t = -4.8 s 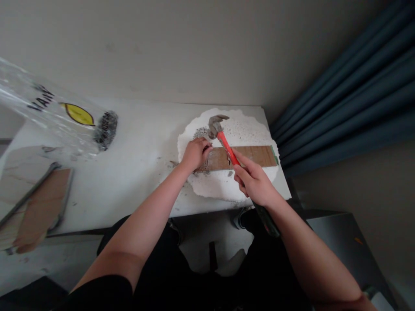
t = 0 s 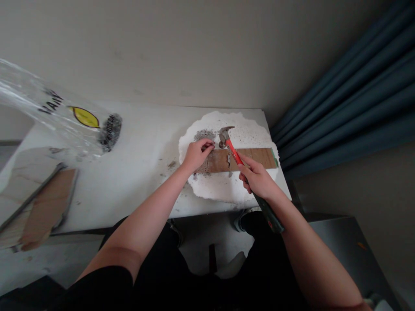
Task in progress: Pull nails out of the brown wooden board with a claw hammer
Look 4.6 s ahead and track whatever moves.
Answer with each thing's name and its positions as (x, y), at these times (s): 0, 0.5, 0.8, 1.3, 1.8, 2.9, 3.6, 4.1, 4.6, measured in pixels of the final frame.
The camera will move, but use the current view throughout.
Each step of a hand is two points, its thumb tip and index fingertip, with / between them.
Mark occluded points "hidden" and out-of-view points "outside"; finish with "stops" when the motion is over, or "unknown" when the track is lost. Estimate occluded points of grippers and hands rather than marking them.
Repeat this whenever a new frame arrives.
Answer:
left hand: (213, 147)/(214, 145) (213, 148)/(215, 146) (213, 148)/(214, 143) (213, 148)/(215, 144) (214, 148)/(214, 144) (213, 149)/(210, 138) stops

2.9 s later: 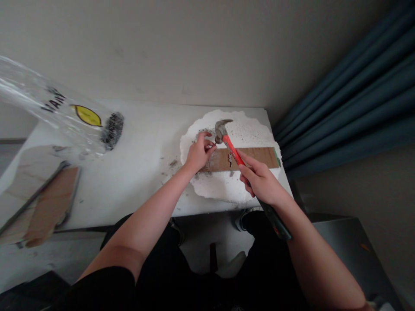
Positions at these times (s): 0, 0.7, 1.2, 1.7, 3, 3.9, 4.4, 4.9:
left hand: (215, 148)/(212, 137) (215, 148)/(212, 136) (215, 149)/(212, 136) (215, 149)/(212, 136) (206, 147)/(204, 132) (173, 153)/(171, 150) (175, 172)/(174, 167) (175, 184)/(176, 174)

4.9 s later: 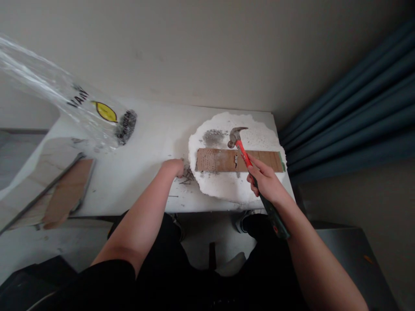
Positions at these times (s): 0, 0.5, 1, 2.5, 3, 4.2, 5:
left hand: (181, 180)/(182, 171) (179, 177)/(179, 169) (179, 171)/(176, 167) (221, 147)/(222, 145) (223, 148)/(224, 147) (224, 150)/(222, 137) (224, 150)/(222, 138)

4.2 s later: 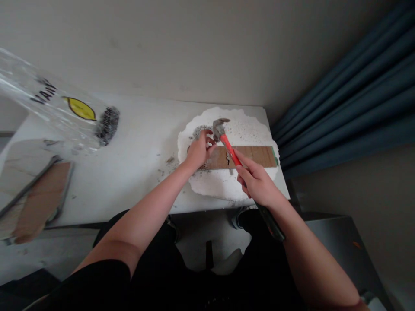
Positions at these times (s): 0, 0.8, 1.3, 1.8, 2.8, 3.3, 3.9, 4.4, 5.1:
claw hammer with red and black handle: (241, 169) (240, 169) (242, 168) (242, 167) (240, 173) (246, 166) (245, 168) (248, 170) (252, 172)
left hand: (215, 147)/(213, 134) (215, 147)/(213, 134) (215, 148)/(214, 134) (216, 149)/(214, 140) (179, 134)/(179, 128) (174, 181)/(176, 178) (177, 173)/(178, 172) (188, 173)/(185, 169) (210, 145)/(212, 141)
right hand: (238, 165)/(234, 148) (237, 166)/(233, 149) (239, 165)/(234, 149) (238, 166)/(233, 150) (236, 169)/(232, 156) (242, 161)/(240, 149) (240, 162)/(237, 150) (243, 163)/(239, 151) (247, 165)/(243, 153)

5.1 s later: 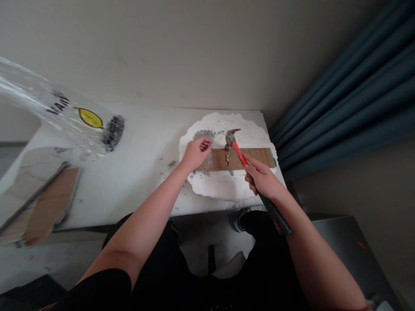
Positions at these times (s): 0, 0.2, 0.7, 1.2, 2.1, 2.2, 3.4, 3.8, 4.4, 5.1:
claw hammer with red and black handle: (250, 171) (249, 170) (249, 170) (249, 171) (249, 170) (249, 169) (245, 164) (241, 166) (244, 165) (239, 170)
left hand: (210, 147)/(211, 144) (213, 147)/(215, 144) (215, 147)/(217, 143) (215, 146)/(216, 144) (216, 146)/(217, 145) (216, 146)/(217, 145) (217, 148)/(214, 137) (216, 148)/(213, 138) (216, 148)/(214, 138) (210, 149)/(209, 134)

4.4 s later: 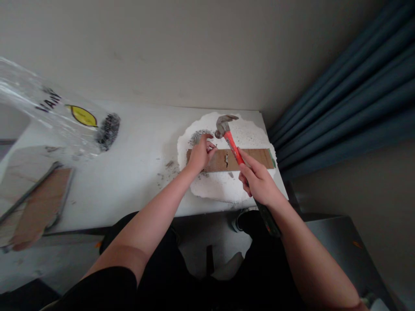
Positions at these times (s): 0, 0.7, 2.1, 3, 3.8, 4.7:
claw hammer with red and black handle: (243, 167) (238, 172) (243, 173) (242, 174) (241, 173) (246, 174)
left hand: (215, 149)/(213, 138) (209, 149)/(208, 134) (173, 182)/(174, 182) (170, 181)/(171, 180) (212, 150)/(213, 147) (217, 147)/(220, 144)

